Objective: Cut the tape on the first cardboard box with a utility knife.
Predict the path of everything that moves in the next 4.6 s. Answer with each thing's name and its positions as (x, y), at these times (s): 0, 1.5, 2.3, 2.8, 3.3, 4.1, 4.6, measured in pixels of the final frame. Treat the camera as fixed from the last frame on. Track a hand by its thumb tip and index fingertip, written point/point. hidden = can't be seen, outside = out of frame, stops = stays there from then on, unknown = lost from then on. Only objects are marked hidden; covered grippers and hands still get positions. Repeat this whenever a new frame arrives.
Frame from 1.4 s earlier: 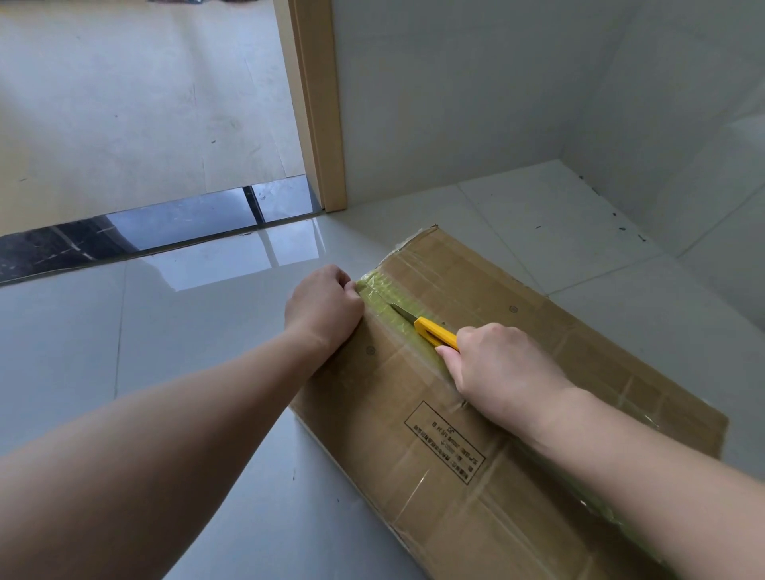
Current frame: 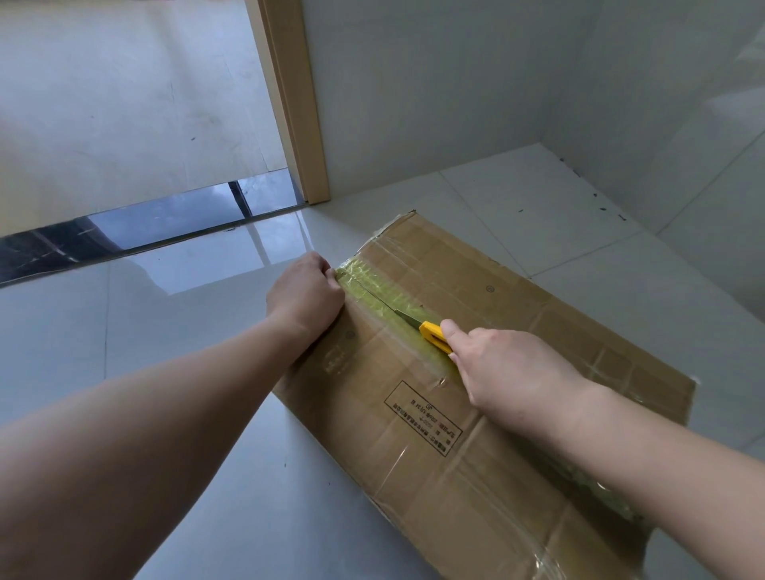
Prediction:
yellow utility knife: (436, 336) (499, 383) (530, 412) (551, 430) (551, 430) (604, 469) (644, 500)
left hand: (328, 264)/(329, 267) (327, 264)/(326, 265) (329, 264)/(327, 265) (335, 268)/(329, 258) (471, 390)/(480, 392) (499, 418)/(500, 407) (520, 429)/(516, 418)
right hand: (457, 339)/(434, 298) (514, 393)/(492, 340) (557, 448)/(537, 399) (608, 501)/(578, 427) (617, 501)/(579, 426) (664, 533)/(626, 459) (693, 546)/(660, 482)

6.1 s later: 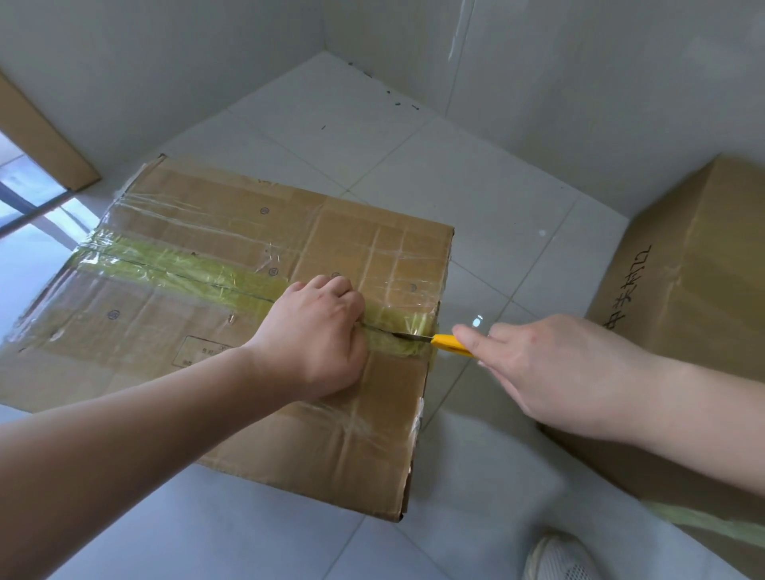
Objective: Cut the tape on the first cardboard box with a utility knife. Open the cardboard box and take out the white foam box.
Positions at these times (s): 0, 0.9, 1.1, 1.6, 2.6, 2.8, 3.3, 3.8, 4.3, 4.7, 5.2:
yellow utility knife: (452, 344) (468, 348) (483, 352) (512, 349) (476, 239) (522, 214) (547, 189) (555, 207) (553, 217) (552, 226) (550, 238)
worn cardboard box with yellow and clear tape: (245, 317) (245, 317) (245, 317) (245, 317) (245, 317) (245, 317) (245, 317) (245, 317) (245, 317) (316, 318) (289, 404)
left hand: (360, 327)/(348, 330) (419, 357)/(365, 322) (420, 355)/(363, 319) (421, 356)/(365, 318) (376, 175)/(353, 166) (413, 197)/(401, 190) (501, 191)/(491, 184) (497, 199)/(488, 193) (475, 187)/(465, 179) (291, 275)/(307, 277) (270, 354)/(282, 358)
right hand: (510, 379)/(471, 336) (512, 373)/(480, 339) (515, 368)/(491, 345) (542, 364)/(522, 344) (497, 248)/(471, 203) (511, 233)/(521, 193) (552, 203)/(558, 198) (556, 230)/(564, 213) (518, 198)/(536, 187) (294, 218)/(301, 186) (313, 291)/(343, 230)

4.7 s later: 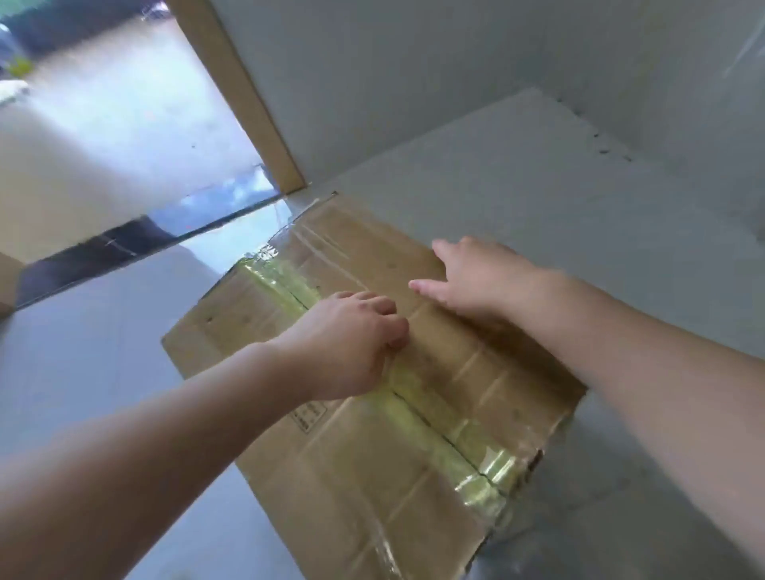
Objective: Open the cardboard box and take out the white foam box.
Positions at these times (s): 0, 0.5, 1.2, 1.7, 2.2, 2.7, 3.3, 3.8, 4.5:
worn cardboard box with yellow and clear tape: (382, 401) (379, 427) (343, 473) (369, 470) (363, 466) (330, 474) (312, 495) (256, 561) (284, 544)
left hand: (374, 348)/(396, 348) (326, 420)/(333, 429) (221, 465)/(215, 472) (164, 456)/(138, 471) (131, 476)/(108, 486) (37, 576)/(59, 472) (101, 546)/(159, 513) outside outside
right hand: (406, 283)/(431, 246) (398, 363)/(456, 306) (248, 491)/(277, 380) (460, 401)/(453, 327) (451, 448)/(503, 444) (253, 454)/(289, 379) (208, 515)/(247, 548) outside outside

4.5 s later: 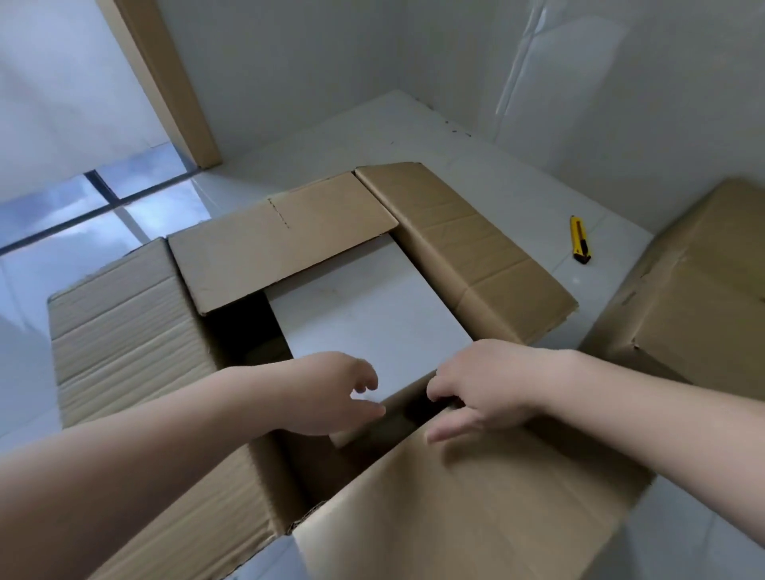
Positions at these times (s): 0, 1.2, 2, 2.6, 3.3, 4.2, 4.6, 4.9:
worn cardboard box with yellow and clear tape: (335, 383) (333, 314) (338, 371) stops
white foam box: (368, 317) (368, 317) (350, 335) (354, 338) outside outside outside (309, 70)
left hand: (388, 405)/(380, 383) (246, 217)/(222, 178) (320, 323)/(260, 289) (334, 315)/(266, 275) outside outside outside (293, 40)/(297, 15)
right hand: (424, 442)/(453, 408) (335, 259)/(342, 219) (357, 304)/(394, 269) (356, 294)/(395, 250) outside outside outside (313, 38)/(363, 49)

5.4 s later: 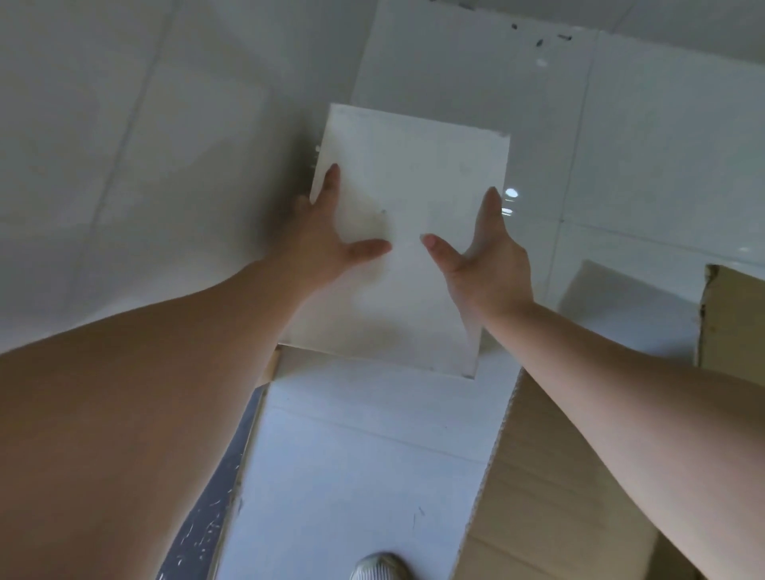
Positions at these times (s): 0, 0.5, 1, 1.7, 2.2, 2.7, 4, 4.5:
worn cardboard box with yellow and clear tape: (598, 514) (598, 514) (598, 514) (598, 514) (598, 514) (636, 504) outside outside
white foam box: (400, 237) (389, 241) (342, 218) stops
left hand: (389, 245)/(331, 164) (382, 226)/(330, 172) outside unknown

